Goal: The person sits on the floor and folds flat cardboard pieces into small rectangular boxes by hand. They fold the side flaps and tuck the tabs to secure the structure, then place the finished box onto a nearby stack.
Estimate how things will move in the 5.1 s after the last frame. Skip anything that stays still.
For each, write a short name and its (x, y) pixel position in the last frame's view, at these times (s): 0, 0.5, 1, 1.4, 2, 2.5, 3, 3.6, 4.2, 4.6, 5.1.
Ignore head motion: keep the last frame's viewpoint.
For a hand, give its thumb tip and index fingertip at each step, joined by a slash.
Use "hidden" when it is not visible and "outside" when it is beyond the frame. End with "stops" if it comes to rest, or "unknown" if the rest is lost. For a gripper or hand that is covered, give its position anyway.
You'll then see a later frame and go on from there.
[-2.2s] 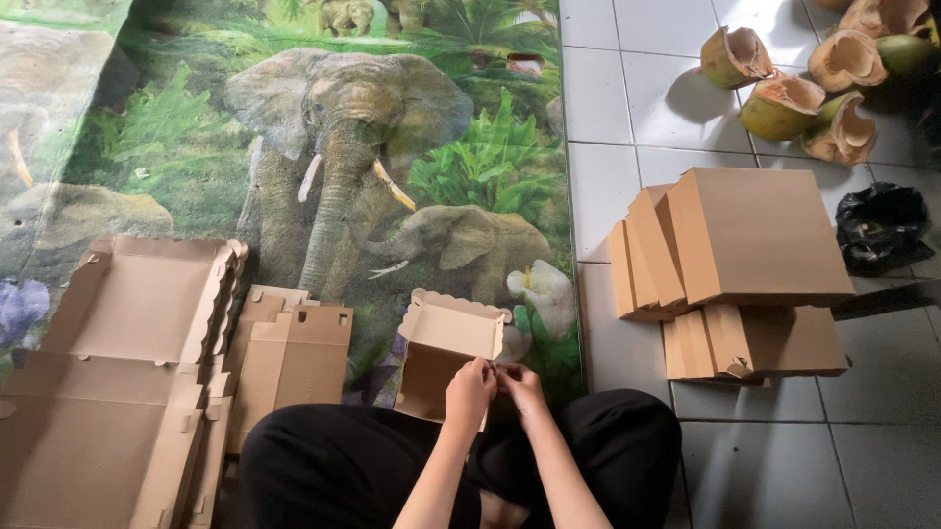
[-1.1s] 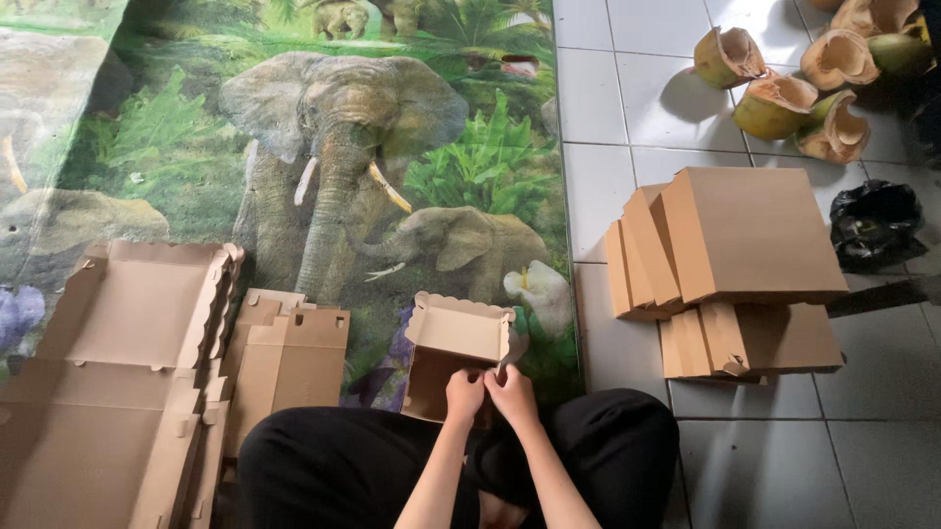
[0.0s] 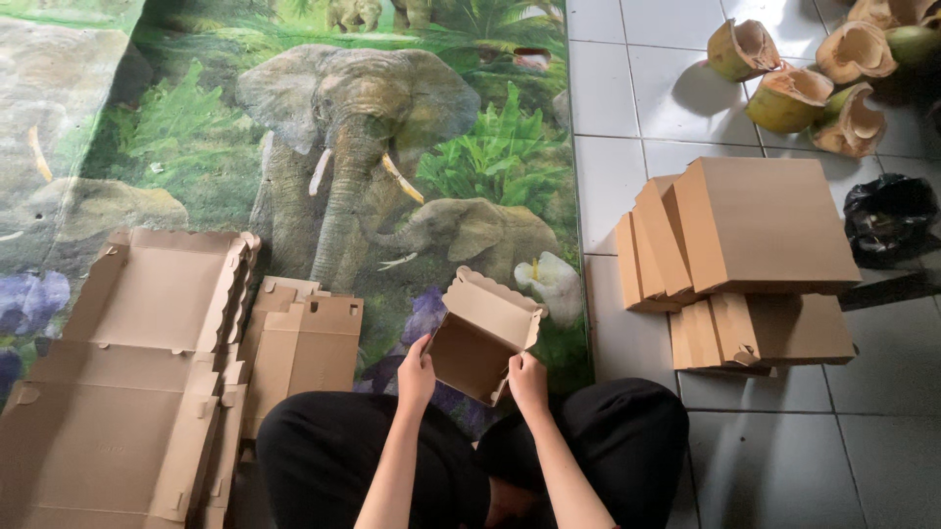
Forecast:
small brown cardboard box with scalloped lid: (482, 338) (476, 324) (476, 319) (495, 301) (473, 334) (473, 335) (473, 344) (485, 358) (485, 357) (482, 353) (484, 342)
left hand: (428, 358)/(429, 336) (420, 348)/(413, 329) (421, 347)/(413, 323) (437, 338)/(429, 316) (404, 330)/(417, 341) (415, 342)/(422, 345) (456, 393)/(454, 403) (482, 438)/(466, 424) (468, 416)/(469, 411) (467, 414)/(466, 411) (474, 397)/(473, 403)
right hand: (518, 358)/(512, 371) (508, 341)/(513, 357) (520, 328)/(523, 323) (536, 321)/(544, 311) (536, 333)/(525, 328) (508, 394)/(490, 382) (483, 411)/(488, 399) (493, 412)/(504, 389) (481, 414)/(485, 406) (489, 403)/(492, 403) (488, 393)/(488, 390)

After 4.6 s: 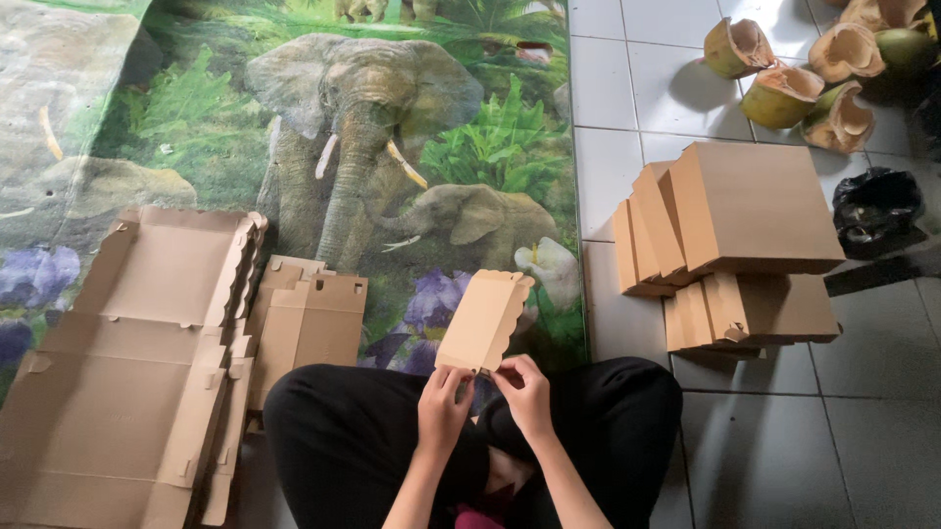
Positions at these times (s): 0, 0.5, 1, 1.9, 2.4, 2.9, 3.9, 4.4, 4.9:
small brown cardboard box with scalloped lid: (485, 325) (487, 313) (483, 316) (486, 319) (470, 327) (469, 329) (481, 332) (479, 324) (475, 307)
left hand: (470, 381)/(470, 378) (478, 362)/(477, 367) (498, 314)/(495, 312) (491, 340)/(496, 332) (469, 340)/(471, 326) (466, 354)/(454, 337) (451, 328)/(442, 313) (462, 308)/(454, 284) (500, 327)/(494, 321)
right hand: (491, 372)/(494, 373) (490, 363)/(490, 360) (508, 315)/(512, 312) (490, 336)/(503, 323) (487, 338)/(488, 329) (469, 353)/(470, 347) (497, 325)/(519, 306) (531, 283)/(531, 275) (507, 330)/(512, 330)

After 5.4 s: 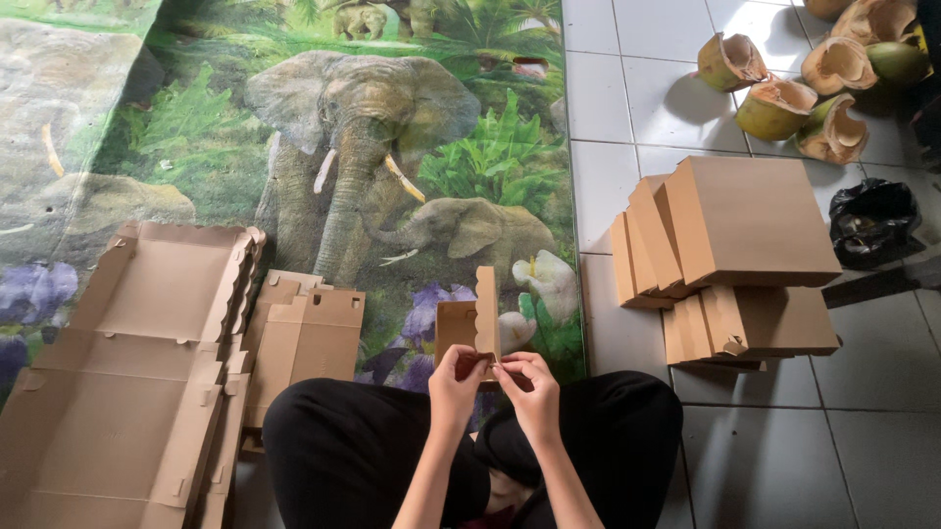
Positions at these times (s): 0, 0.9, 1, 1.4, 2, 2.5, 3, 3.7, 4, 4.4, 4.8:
left hand: (485, 362)/(481, 360) (496, 370)/(494, 369) (494, 370)/(492, 368) (493, 369)/(494, 370) (498, 370)/(497, 370) (489, 363)/(493, 365) (497, 368)/(497, 367) (500, 368)/(500, 370) (496, 369)/(500, 372) (498, 371)/(502, 373) (505, 373)/(503, 378)
right hand: (497, 369)/(496, 370) (505, 365)/(505, 363) (505, 365)/(504, 361) (502, 365)/(500, 362) (503, 364)/(502, 362) (507, 367)/(505, 368) (507, 374)/(502, 367) (509, 371)/(509, 371) (505, 376)/(509, 368) (507, 375)/(509, 370) (517, 369)/(516, 372)

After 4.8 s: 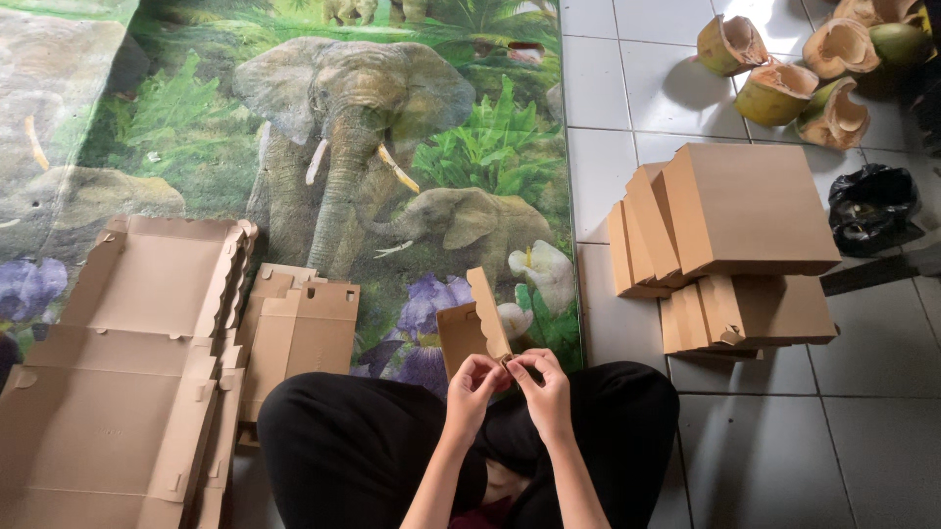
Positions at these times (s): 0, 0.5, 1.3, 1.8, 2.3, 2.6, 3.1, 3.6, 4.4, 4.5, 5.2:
small brown cardboard box with scalloped lid: (472, 326) (472, 328) (478, 326) (478, 327) (478, 329) (474, 336) (473, 344) (470, 349) (478, 349) (479, 350) (478, 331)
left hand: (500, 368)/(498, 373) (503, 371)/(500, 373) (500, 369)/(501, 372) (489, 366)/(494, 371) (482, 369)/(483, 376) (469, 385)/(459, 366) (456, 383)/(436, 368) (448, 368)/(426, 361) (419, 363)/(444, 366) (425, 362)/(452, 360) (436, 356)/(436, 347)
right hand: (512, 364)/(511, 366) (514, 373)/(515, 366) (511, 374)/(512, 372) (503, 378)/(502, 367) (496, 386)/(498, 358) (481, 399)/(485, 362) (461, 412)/(465, 368) (476, 402)/(482, 365) (466, 408)/(493, 352) (467, 409)/(494, 352) (472, 389)/(502, 336)

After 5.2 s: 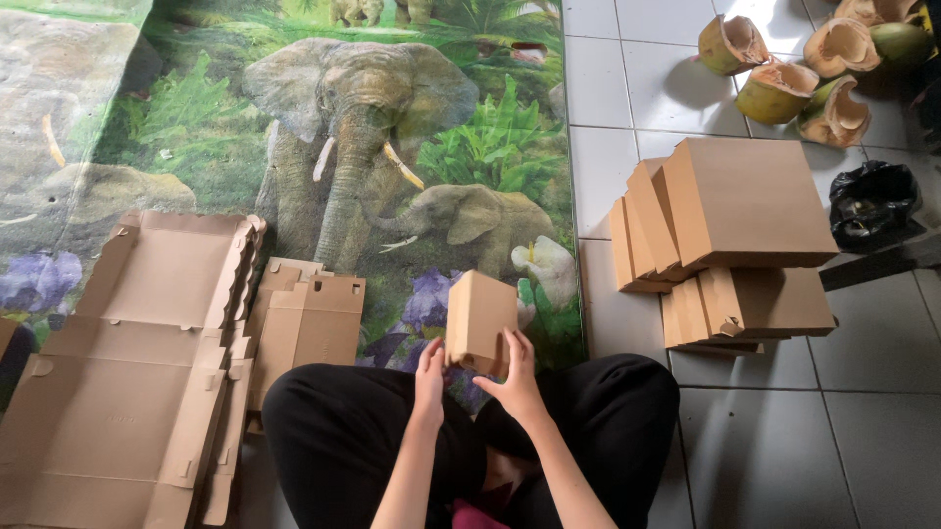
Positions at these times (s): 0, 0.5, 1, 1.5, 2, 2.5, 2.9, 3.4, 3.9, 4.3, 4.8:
small brown cardboard box with scalloped lid: (481, 323) (487, 322) (501, 324) (486, 317) stops
left hand: (440, 349)/(440, 340) (481, 363)/(484, 344) (496, 366)/(504, 344) (485, 364)/(491, 340) stops
right hand: (475, 380)/(505, 328) (489, 371)/(511, 329) (510, 376)/(510, 341) (499, 368)/(495, 337) (500, 369)/(497, 337) (502, 366)/(499, 336) (494, 366)/(491, 339) (503, 370)/(490, 343) (507, 372)/(492, 353) (509, 371)/(495, 357) (505, 368)/(492, 336)

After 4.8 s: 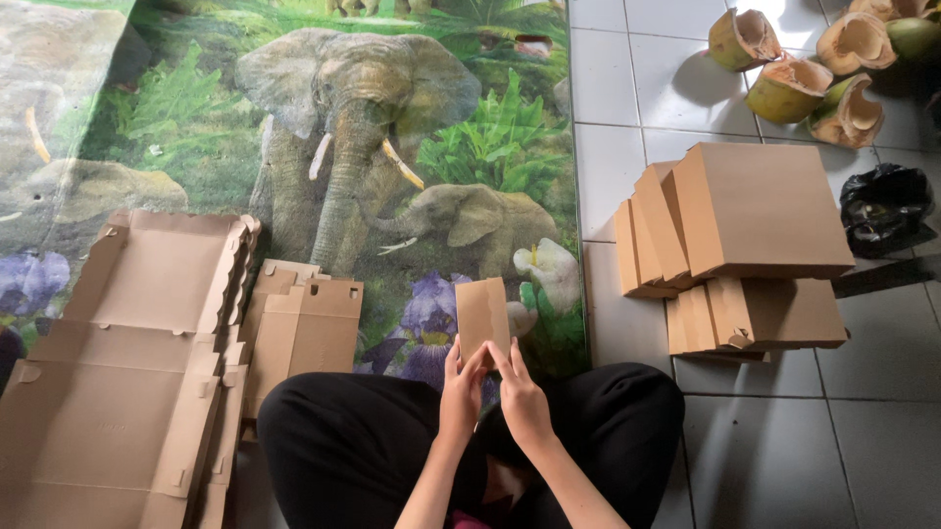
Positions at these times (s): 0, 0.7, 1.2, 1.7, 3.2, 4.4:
small brown cardboard box with scalloped lid: (482, 320) (468, 320) (446, 326) (486, 300) (501, 307) (493, 322)
left hand: (481, 370)/(486, 346) (446, 380)/(455, 345) (439, 365)/(445, 377) (474, 312)/(477, 317) (487, 340)/(484, 338) (459, 357)/(451, 350)
right hand: (504, 378)/(491, 346) (489, 366)/(490, 340) (446, 382)/(448, 375) (480, 333)/(486, 315) (495, 346)/(498, 345) (465, 376)/(468, 342)

